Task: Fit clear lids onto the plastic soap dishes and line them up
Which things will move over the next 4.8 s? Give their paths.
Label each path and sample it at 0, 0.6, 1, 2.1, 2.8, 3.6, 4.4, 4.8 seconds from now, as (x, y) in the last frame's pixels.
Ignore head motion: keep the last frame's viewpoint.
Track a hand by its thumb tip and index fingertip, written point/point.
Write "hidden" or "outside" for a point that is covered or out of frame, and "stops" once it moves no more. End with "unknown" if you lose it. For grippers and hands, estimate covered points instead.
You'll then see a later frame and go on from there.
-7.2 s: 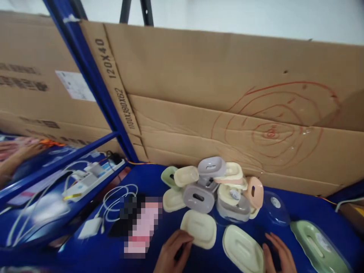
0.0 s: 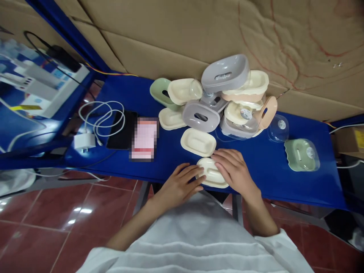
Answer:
gray slotted soap dish: (201, 117) (202, 112) (201, 110) (198, 160) (208, 166) (205, 166) (205, 162) (207, 166)
cream soap dish base: (213, 173) (195, 168) (199, 163) hidden hidden hidden hidden hidden
clear lid with sticker: (230, 135) hidden hidden (227, 135) (211, 161) (206, 163) (206, 160) (208, 165)
left hand: (200, 186)/(206, 179) (183, 178)/(185, 177) (188, 173)/(189, 171) (188, 172)/(190, 166) (197, 177)/(201, 163) (196, 175)/(197, 160) (196, 173)/(196, 159) (195, 175)/(199, 163)
right hand: (216, 165)/(209, 158) (212, 130)/(204, 125) (209, 128)/(204, 116) (223, 149)/(222, 139) (224, 176)/(233, 162) (217, 178)/(219, 161) (212, 176)/(212, 159) (212, 182)/(215, 165)

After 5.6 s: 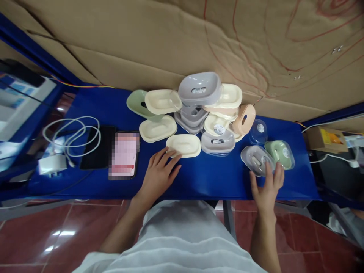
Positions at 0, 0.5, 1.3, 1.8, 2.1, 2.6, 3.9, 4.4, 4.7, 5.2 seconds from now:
gray slotted soap dish: (218, 142) (216, 151) (188, 164) (185, 164) (187, 161) (186, 162) (278, 128) stops
peach slotted soap dish: (245, 120) (245, 120) (245, 120) (245, 120) (245, 120) (245, 120) (245, 120) (245, 117) (264, 124) (185, 165)
cream soap dish base: (184, 146) (187, 165) (188, 174) hidden hidden hidden hidden hidden hidden hidden
cream soap dish base: (158, 128) (158, 128) (158, 128) (158, 128) (158, 128) (158, 128) (158, 128) (158, 128) (165, 141) (186, 177)
clear lid with sticker: (218, 127) (218, 127) (193, 144) (184, 163) (187, 161) (187, 161) (279, 127) (280, 130) stops
left hand: (178, 165)/(182, 156) (176, 180)/(182, 175) (181, 178)/(183, 172) (180, 175)/(176, 154) (180, 175)/(178, 155) (180, 174)/(179, 156) (178, 172)/(182, 164) (191, 171)/(194, 159) (174, 154)/(173, 145) (174, 178)/(180, 169)
right hand: (248, 173)/(264, 161) (217, 165)/(214, 161) (193, 163)/(197, 147) (198, 179)/(185, 169) (195, 177)/(186, 165) (195, 177)/(186, 163) (277, 135)/(285, 126) (237, 127)/(243, 121) (253, 147)/(261, 138) (201, 181)/(189, 172)

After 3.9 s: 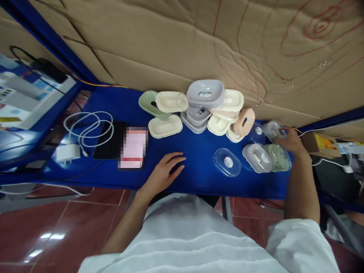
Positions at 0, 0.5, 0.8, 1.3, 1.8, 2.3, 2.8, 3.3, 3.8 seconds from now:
peach slotted soap dish: (244, 122) (245, 120) (262, 125) (189, 159) (185, 160) (195, 168) (194, 167) stops
cream soap dish base: (165, 126) (165, 126) (170, 138) (190, 171) hidden hidden hidden hidden hidden
clear lid with sticker: (227, 162) (227, 162) (227, 162) (227, 162) (227, 162) (200, 168) (194, 165) stops
left hand: (182, 166)/(186, 159) (194, 167)/(198, 155) (178, 150)/(178, 141) (178, 172)/(184, 163) (176, 167)/(182, 157) (187, 180)/(185, 155) (186, 178)/(185, 155) (189, 179)/(189, 155) (185, 178)/(187, 158)
right hand: (274, 138)/(281, 130) (237, 129)/(242, 124) (252, 146)/(259, 138) (203, 176)/(193, 166) (202, 177)/(199, 164) (207, 183)/(207, 166) (202, 179)/(194, 166) stops

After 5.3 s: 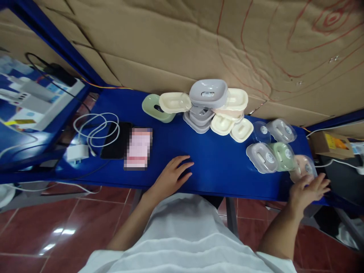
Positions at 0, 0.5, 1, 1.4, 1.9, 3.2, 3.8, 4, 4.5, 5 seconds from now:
gray slotted soap dish: (209, 93) (209, 93) (209, 93) (209, 93) (209, 93) (205, 149) (194, 160) (191, 159) (191, 160) (194, 164)
cream soap dish base: (222, 124) (223, 126) (208, 142) (206, 151) (205, 152) (204, 159) hidden hidden hidden hidden
clear lid with sticker: hidden hidden hidden hidden hidden (205, 98) (205, 98) (204, 126) (193, 159) (195, 163)
left hand: (189, 173)/(194, 164) (200, 137)/(204, 126) (192, 146)/(206, 145) (196, 156)/(205, 156) (200, 160)/(205, 156) (192, 158)/(203, 145) (188, 172)/(191, 154) (187, 172)/(181, 146) (187, 173)/(184, 147) (188, 176)/(187, 152)
right hand: (304, 175)/(320, 173) (217, 136)/(217, 128) (217, 155)/(212, 155) (235, 132)/(235, 123) (235, 111)/(238, 100) (208, 163)/(205, 154) (209, 110)/(213, 89) (206, 141)/(207, 121) (200, 174)/(195, 161) (203, 177)/(197, 164)

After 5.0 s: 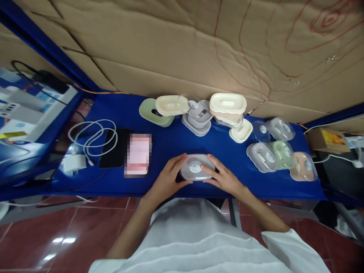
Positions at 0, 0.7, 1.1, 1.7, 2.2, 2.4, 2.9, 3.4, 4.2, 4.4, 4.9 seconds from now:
gray slotted soap dish: (197, 168) (314, 138) (309, 138) (301, 139) stops
gray slotted soap dish: (200, 114) (200, 114) (200, 114) (200, 114) (200, 114) (200, 115) (208, 146) (205, 158) (207, 165) (206, 165) (203, 163)
cream soap dish base: (241, 130) (241, 130) (241, 130) (217, 144) (206, 146) (207, 149) (204, 161) (205, 173) hidden hidden hidden
clear lid with sticker: (197, 167) (315, 137) (310, 137) (302, 138) stops
clear lid with sticker: (261, 131) (261, 131) (261, 131) (261, 131) (261, 131) (261, 131) (261, 131) (261, 131) (260, 131) (258, 129) (228, 150)
left hand: (191, 180)/(189, 156) (189, 173)/(194, 163) (190, 169)/(193, 162) (213, 168)/(216, 152) (199, 157)/(197, 154) (200, 160)/(198, 157) (195, 168)/(198, 167) (194, 176)/(200, 169) (196, 177)/(201, 173) (195, 176)/(200, 172) (195, 175)/(193, 158)
right hand: (205, 179)/(199, 167) (305, 142)/(325, 140) unknown

